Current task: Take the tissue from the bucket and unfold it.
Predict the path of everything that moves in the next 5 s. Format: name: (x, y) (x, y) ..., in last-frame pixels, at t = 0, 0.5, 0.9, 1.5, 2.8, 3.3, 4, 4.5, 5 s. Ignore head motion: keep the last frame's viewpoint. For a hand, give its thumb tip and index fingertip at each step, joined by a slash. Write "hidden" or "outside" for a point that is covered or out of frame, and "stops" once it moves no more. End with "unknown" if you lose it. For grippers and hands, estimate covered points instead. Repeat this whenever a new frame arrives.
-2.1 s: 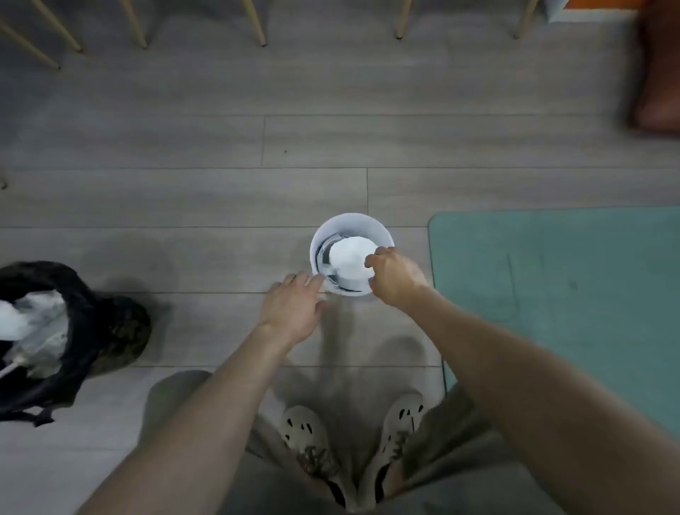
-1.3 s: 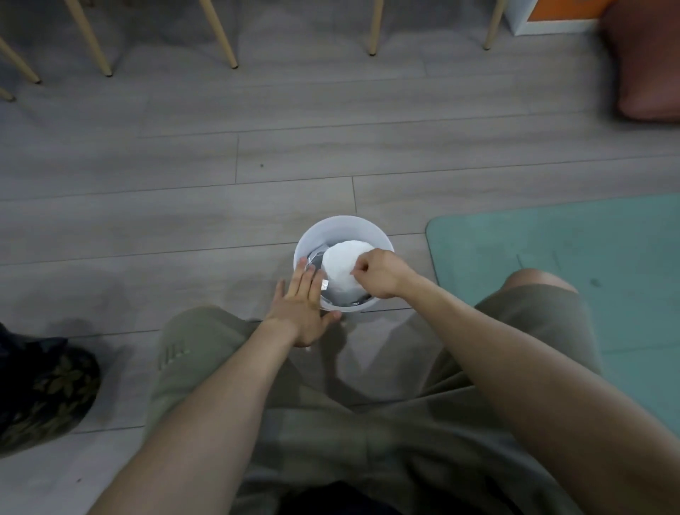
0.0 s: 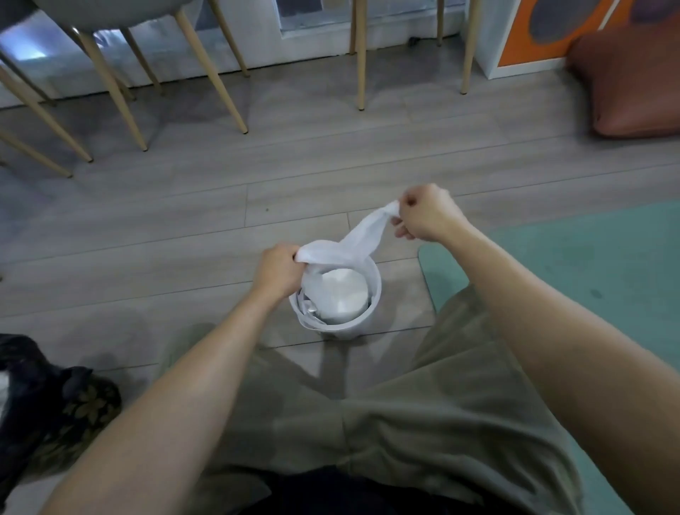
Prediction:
white tissue: (353, 243) (306, 243) (340, 217) (399, 261) (366, 224) (328, 200) (299, 218) (311, 206) (314, 183)
left hand: (301, 262)/(297, 274) (289, 240)/(304, 221) (332, 300)/(323, 279) (361, 265)/(356, 273) (324, 212)/(316, 220) (296, 187)/(288, 200) (284, 186)/(299, 193) (264, 188)/(278, 177) (282, 159)/(275, 138)
right hand: (405, 214)/(397, 223) (290, 273)/(295, 248) (362, 227)/(346, 231) (407, 257)/(415, 260) (369, 214)/(370, 190) (352, 165)/(347, 176) (306, 184)/(307, 205) (332, 167)/(352, 148) (334, 143)/(346, 111)

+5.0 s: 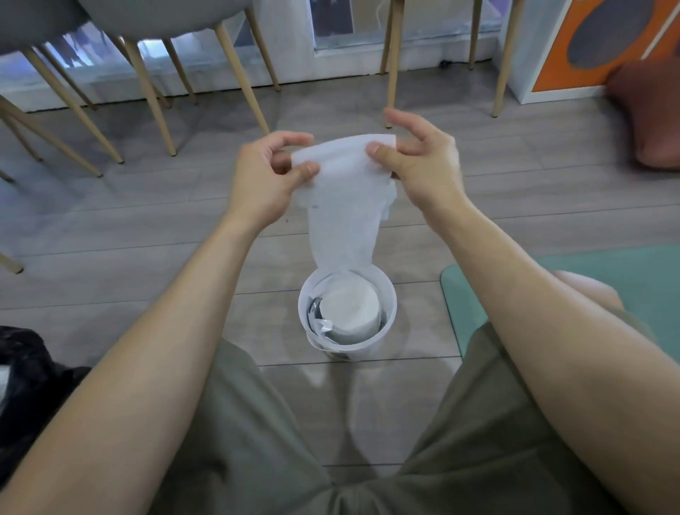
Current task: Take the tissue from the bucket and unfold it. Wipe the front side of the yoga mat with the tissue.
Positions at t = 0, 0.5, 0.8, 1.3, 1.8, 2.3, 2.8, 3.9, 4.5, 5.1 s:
white tissue: (345, 194) (336, 198) (330, 165) (334, 244) (335, 221) (336, 195) (410, 230) (671, 485) (652, 406) (622, 492)
left hand: (314, 168)/(309, 146) (307, 170)/(299, 148) (292, 125)/(288, 132) (316, 211)/(304, 190) (300, 213)/(295, 195) (298, 164)/(300, 169) (391, 211)/(399, 192) (594, 439)/(602, 373) outside/(557, 435) outside/(555, 437)
right hand: (370, 153)/(386, 122) (370, 160)/(381, 135) (357, 141)/(371, 131) (356, 208)/(398, 187) (356, 197)/(372, 165) (368, 179)/(383, 200) (427, 242)/(443, 219) outside (649, 425)/(631, 410) outside/(618, 497)

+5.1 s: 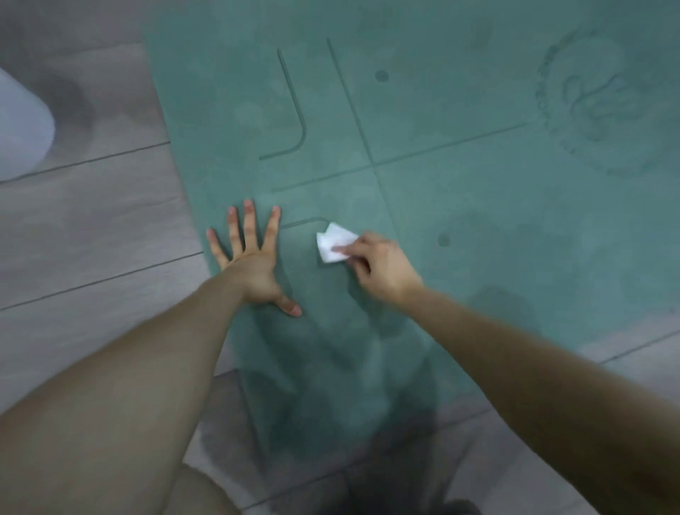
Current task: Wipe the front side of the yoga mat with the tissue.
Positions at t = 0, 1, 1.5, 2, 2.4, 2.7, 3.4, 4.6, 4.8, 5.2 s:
white tissue: (339, 243) (362, 139) (340, 285) (324, 274) (327, 274) (327, 201) (290, 245) (237, 300) (220, 230) (301, 303)
left hand: (307, 322)/(275, 207) (305, 303)/(268, 199) (289, 335)/(270, 307) (287, 333)/(260, 314) (288, 336)/(261, 315) (289, 335)/(262, 316) (346, 427)/(266, 344) (346, 421)/(271, 341) (345, 426)/(267, 343) (343, 426)/(267, 341)
right hand: (353, 258)/(338, 249) (369, 154)/(360, 145) (352, 292)/(327, 290) (327, 290)/(311, 283) (330, 312)/(303, 281) (313, 234)/(307, 197) (298, 275)/(273, 241) (245, 335)/(223, 305) (223, 254)/(208, 224) (313, 332)/(290, 300)

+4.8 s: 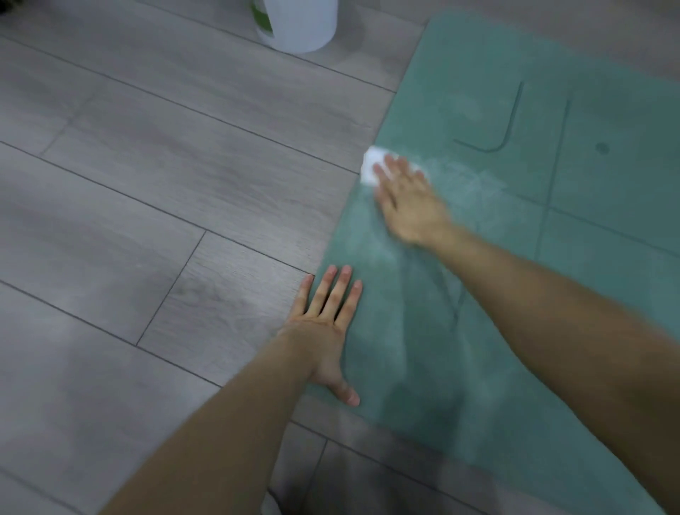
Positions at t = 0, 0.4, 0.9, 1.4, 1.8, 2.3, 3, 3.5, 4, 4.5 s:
white tissue: (387, 168) (404, 266) (422, 286) (452, 301) (470, 246) (443, 227) (455, 271) (514, 206) (503, 234) (487, 189)
left hand: (359, 401)/(351, 277) (357, 400)/(351, 276) (412, 394)/(353, 274) (440, 380)/(359, 274) (489, 377)/(372, 287) (473, 373)/(362, 294) (458, 366)/(368, 281) (471, 404)/(408, 347) (457, 437)/(416, 364) (406, 407)/(352, 334)
right hand: (377, 184)/(378, 161) (396, 297)/(396, 258) (412, 323)/(412, 278) (453, 346)/(440, 297) (458, 299)/(449, 250) (445, 268)/(429, 228) (458, 316)/(435, 276) (504, 233)/(502, 198) (496, 271)/(490, 230) (475, 219)/(474, 184)

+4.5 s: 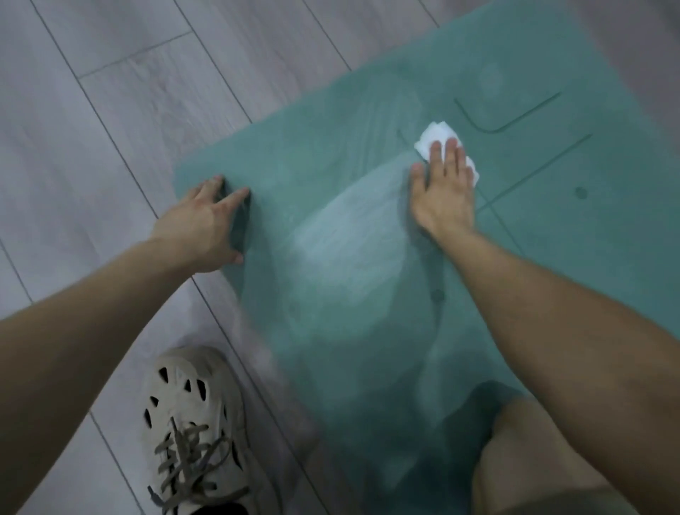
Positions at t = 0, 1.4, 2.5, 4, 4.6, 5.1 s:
white tissue: (444, 151) (296, 104) (306, 115) (246, 183) (238, 191) (213, 197)
left hand: (247, 266)/(245, 184) (245, 260)/(225, 196) (227, 282)/(225, 235) (285, 239)/(272, 186) (272, 247)/(254, 192) (248, 242)/(225, 192)
right hand: (415, 167)/(441, 146) (283, 140)/(287, 106) (288, 147)/(297, 113) (310, 256)/(320, 212) stops

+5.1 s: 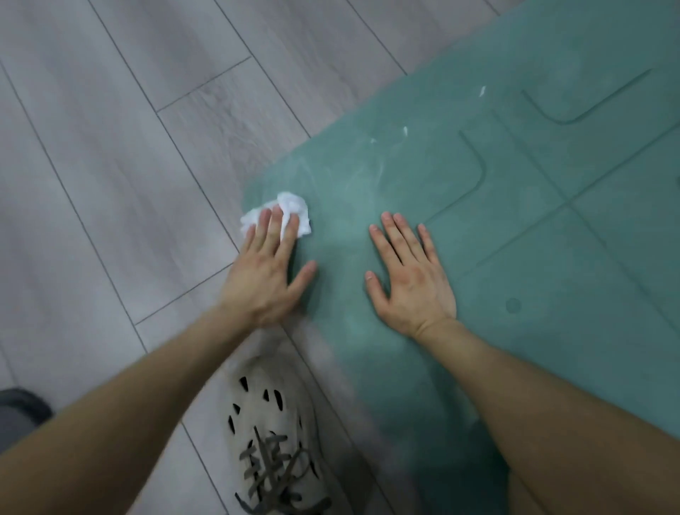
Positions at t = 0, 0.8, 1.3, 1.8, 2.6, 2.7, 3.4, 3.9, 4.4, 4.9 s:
white tissue: (277, 217) (290, 247) (283, 254) (362, 245) (417, 106) (452, 160) (479, 119) (488, 243) (524, 248) (527, 271)
left hand: (311, 259)/(287, 211) (325, 288)/(300, 239) (329, 290)/(291, 250) (389, 290)/(378, 241) (450, 142)/(430, 106) (474, 205)/(462, 161) (486, 151)/(489, 122) (502, 286)/(502, 245) (536, 296)/(541, 249) (523, 319)/(538, 274)
right hand: (373, 270)/(383, 221) (373, 271)/(384, 222) (370, 273)/(379, 227) (469, 239)/(493, 196) (525, 223)/(549, 184) (527, 225)/(550, 187) (535, 218)/(551, 180) (556, 208)/(573, 176) (556, 331)/(586, 295) (562, 330)/(593, 294)

